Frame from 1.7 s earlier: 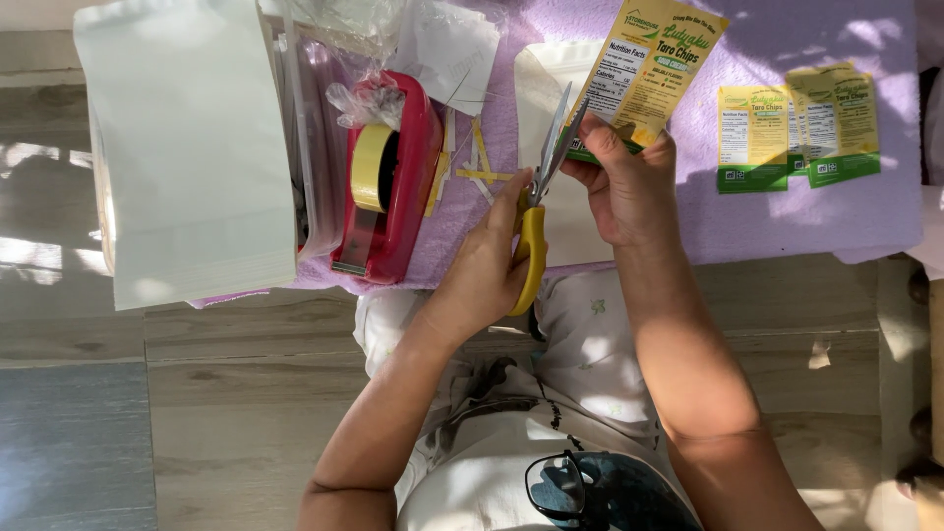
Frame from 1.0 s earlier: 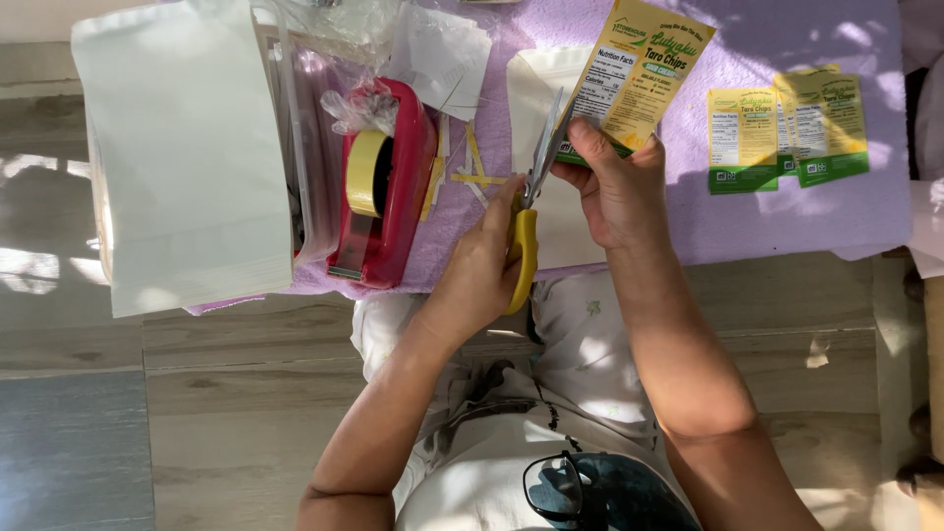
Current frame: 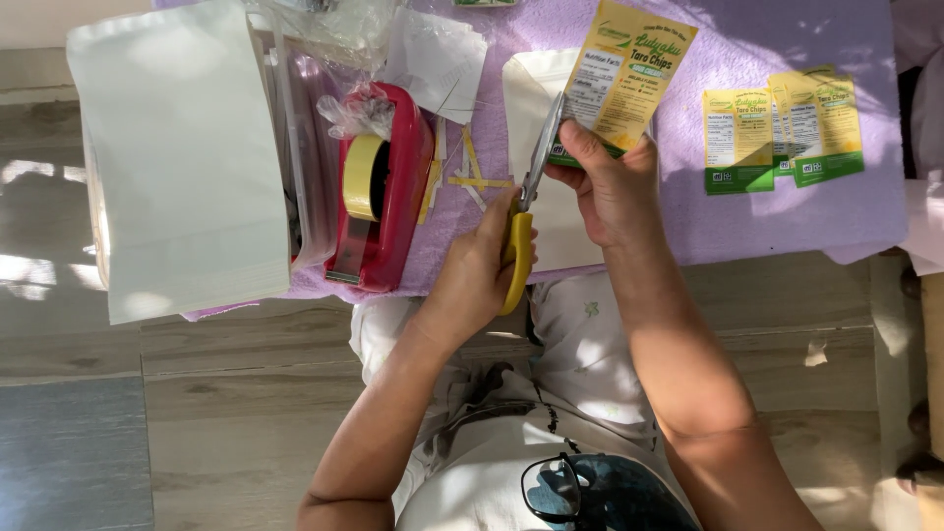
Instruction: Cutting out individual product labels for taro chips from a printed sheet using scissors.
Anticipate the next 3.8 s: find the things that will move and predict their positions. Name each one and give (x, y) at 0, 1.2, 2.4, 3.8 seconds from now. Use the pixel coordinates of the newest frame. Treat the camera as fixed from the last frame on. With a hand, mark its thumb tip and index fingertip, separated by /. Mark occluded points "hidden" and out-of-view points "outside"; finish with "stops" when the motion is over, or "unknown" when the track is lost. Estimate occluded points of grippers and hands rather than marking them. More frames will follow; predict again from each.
yellow-handled scissors: (522, 209) (514, 201) stops
yellow-green taro chips label: (621, 86) (589, 107) (576, 115) (574, 119)
left hand: (528, 256)/(520, 186) (524, 254)/(510, 180) (522, 243)/(496, 172) (524, 246)/(505, 180)
right hand: (565, 122)/(577, 110) (537, 148)/(549, 128) (527, 154)/(540, 134) (524, 172)/(536, 140)

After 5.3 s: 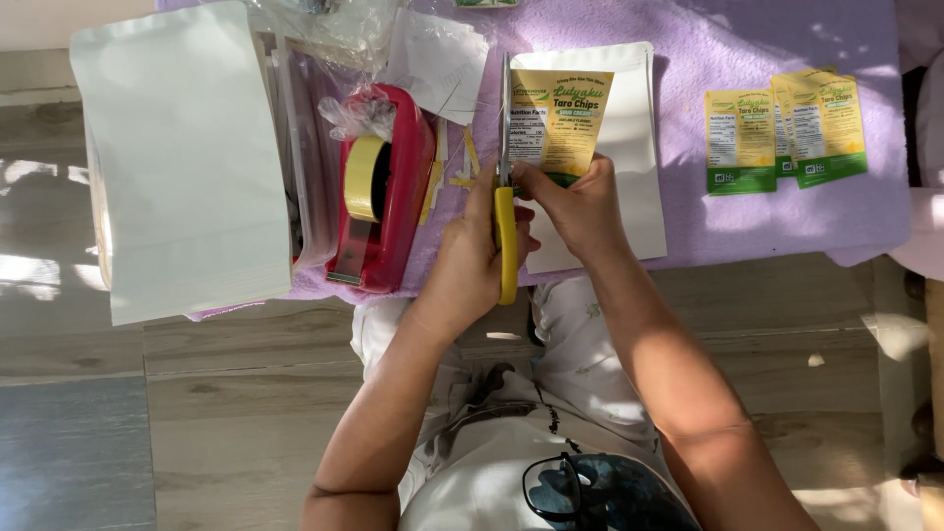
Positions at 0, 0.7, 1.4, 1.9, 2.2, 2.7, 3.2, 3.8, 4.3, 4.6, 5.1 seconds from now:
yellow-handled scissors: (504, 184) (491, 186) (515, 203) (516, 202) (516, 204) (509, 202) stops
yellow-green taro chips label: (556, 128) (595, 92) (630, 99) (655, 88) (674, 78) (804, 66) (823, 125) stops
yellow-green taro chips label: (740, 142) (740, 142) (740, 142) (740, 142) (740, 142) (740, 142) (740, 142) (749, 135) (768, 126) (795, 113) (765, 55)
left hand: (522, 229)/(498, 160) (516, 235)/(482, 173) (535, 246)/(514, 182) (536, 246)/(514, 186) (536, 247)/(512, 186) (531, 246)/(502, 183) (534, 246)/(502, 183) (533, 241)/(504, 178) stops
right hand: (506, 170)/(517, 158) (585, 122)/(558, 137) (590, 110)/(594, 108) (623, 93)/(630, 84) (638, 82)/(643, 78) (764, 95)/(797, 76) (862, 151)/(878, 122) (748, 169)/(783, 137) (773, 164)/(778, 157) (790, 153)/(793, 147) (757, 103)/(765, 113)

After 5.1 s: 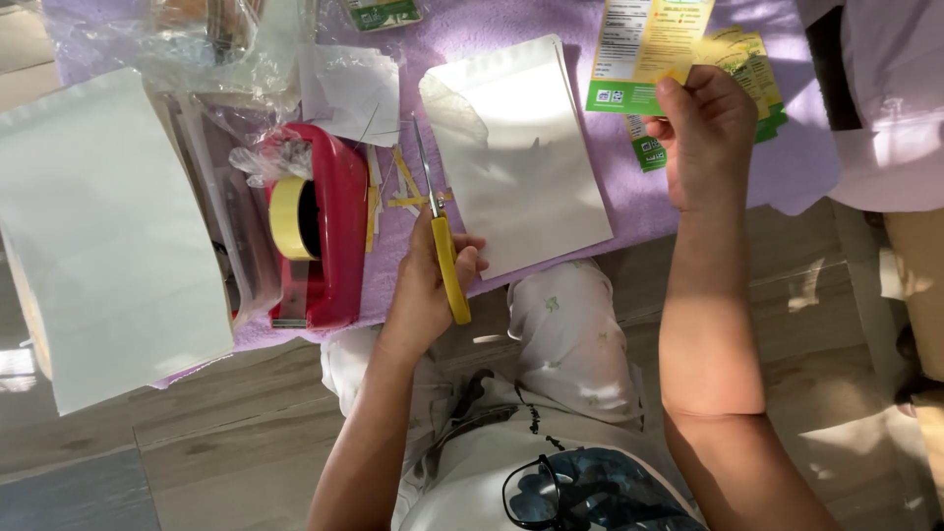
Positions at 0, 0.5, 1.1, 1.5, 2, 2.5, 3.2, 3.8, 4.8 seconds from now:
yellow-handled scissors: (438, 215) (439, 215) (437, 219) (451, 229) (450, 233) (450, 231) (450, 231) (450, 233) (437, 225)
yellow-green taro chips label: (646, 41) (646, 36) (640, 40) (533, 108) (508, 126) (511, 126) (511, 125) (509, 126) (499, 140)
left hand: (471, 253)/(434, 196) (470, 253)/(436, 199) (470, 255)/(435, 199) (475, 266)/(434, 202) (477, 271)/(435, 202) (476, 271)/(435, 203) (474, 272)/(438, 204) (473, 277)/(441, 209) (463, 265)/(426, 201)
right hand: (663, 82)/(673, 90) (662, 78)/(670, 90) (635, 81)/(636, 87) (495, 132)/(504, 144) (470, 149)/(469, 159) (473, 157)/(474, 158) (472, 154)/(476, 150) (470, 154)/(470, 152) (463, 178)/(463, 160)

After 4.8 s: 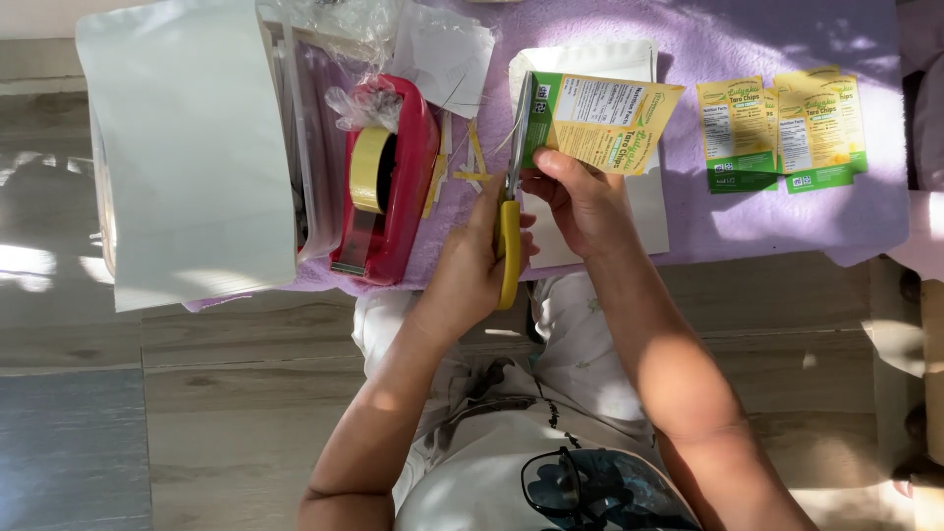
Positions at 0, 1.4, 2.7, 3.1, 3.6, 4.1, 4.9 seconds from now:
yellow-handled scissors: (510, 198) (481, 168) (517, 210) (511, 213) (511, 215) (510, 208) (482, 195)
yellow-green taro chips label: (599, 122) (567, 174) (577, 163) (571, 162) (570, 164) (563, 170) (558, 137)
left hand: (528, 241)/(505, 172) (516, 209)/(474, 154) (510, 262)/(505, 185) (509, 262)/(505, 188) (519, 264)/(509, 190) (519, 260)/(504, 183) (513, 238)/(481, 173)
right hand: (541, 157)/(544, 141) (555, 179)/(555, 161) (561, 132)/(570, 110) (555, 137)/(559, 112) (557, 134)/(559, 116) (544, 142)/(539, 129) (602, 103)/(585, 92)

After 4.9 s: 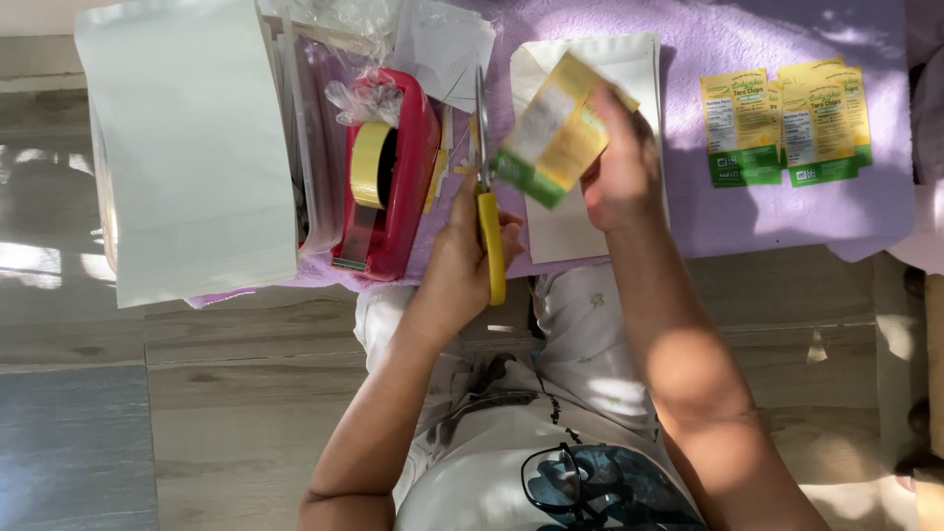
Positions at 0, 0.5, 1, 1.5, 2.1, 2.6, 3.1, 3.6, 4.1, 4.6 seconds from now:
yellow-handled scissors: (485, 189) (488, 193) (488, 192) (487, 192) (491, 188) (490, 191) (483, 143) (497, 175) (520, 205) (519, 204)
yellow-green taro chips label: (562, 130) (652, 47) (680, 43) (853, 103) (836, 120) stops
yellow-green taro chips label: (740, 128) (740, 128) (740, 128) (740, 128) (764, 108) (796, 69) (618, 100) (605, 89) (620, 71) (618, 74)
left hand: (516, 232)/(484, 166) (514, 233)/(485, 169) (515, 232)/(490, 176) (514, 233)/(485, 173) (518, 230)/(488, 170) (518, 233)/(487, 171) (527, 187)/(485, 128) (526, 226)/(491, 150) (530, 252)/(507, 174) (529, 252)/(509, 170)
right hand: (607, 94)/(590, 84) (744, 22)/(693, 12) (739, 53)/(715, 36) (886, 69)/(917, 40) (715, 153)/(769, 118) (757, 111)/(765, 97) (604, 138)/(607, 110) (557, 142)/(577, 119) (561, 126)/(584, 94) (557, 131)/(584, 100)

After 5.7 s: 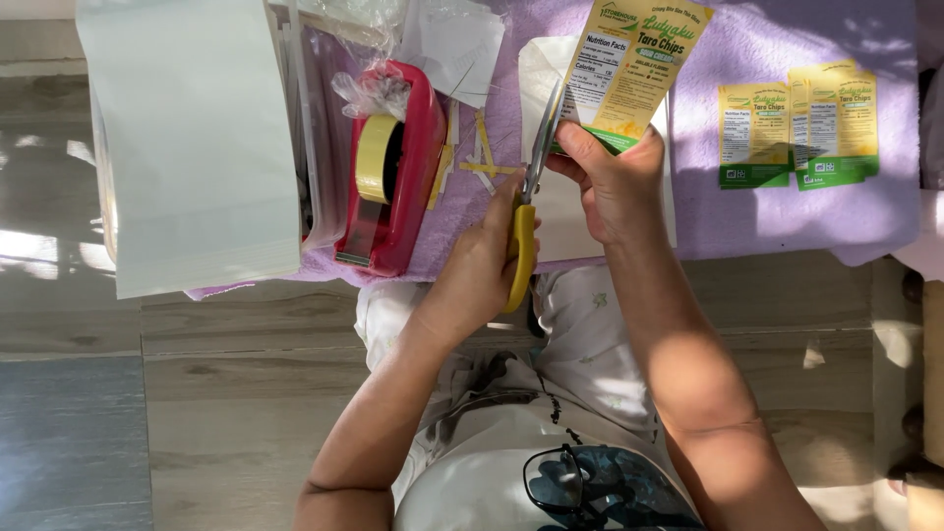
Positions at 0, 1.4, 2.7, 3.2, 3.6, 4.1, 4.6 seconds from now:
yellow-handled scissors: (525, 204) (521, 193) (517, 192) (520, 194) (517, 191) (515, 189) (512, 186)
yellow-green taro chips label: (628, 77) (597, 96) (587, 105) (589, 106) (582, 112) (577, 114) (568, 119)
left hand: (535, 248)/(523, 173) (535, 245)/(516, 168) (531, 245)/(506, 163) (532, 244)/(509, 166) (532, 243)/(507, 165) (531, 237)/(504, 163) (527, 232)/(501, 159)
right hand: (560, 123)/(582, 100) (527, 148)/(554, 118) (526, 166)/(551, 129) (526, 165)/(547, 130) (520, 172)/(540, 136) (513, 171)/(533, 137) (513, 177)/(527, 144)

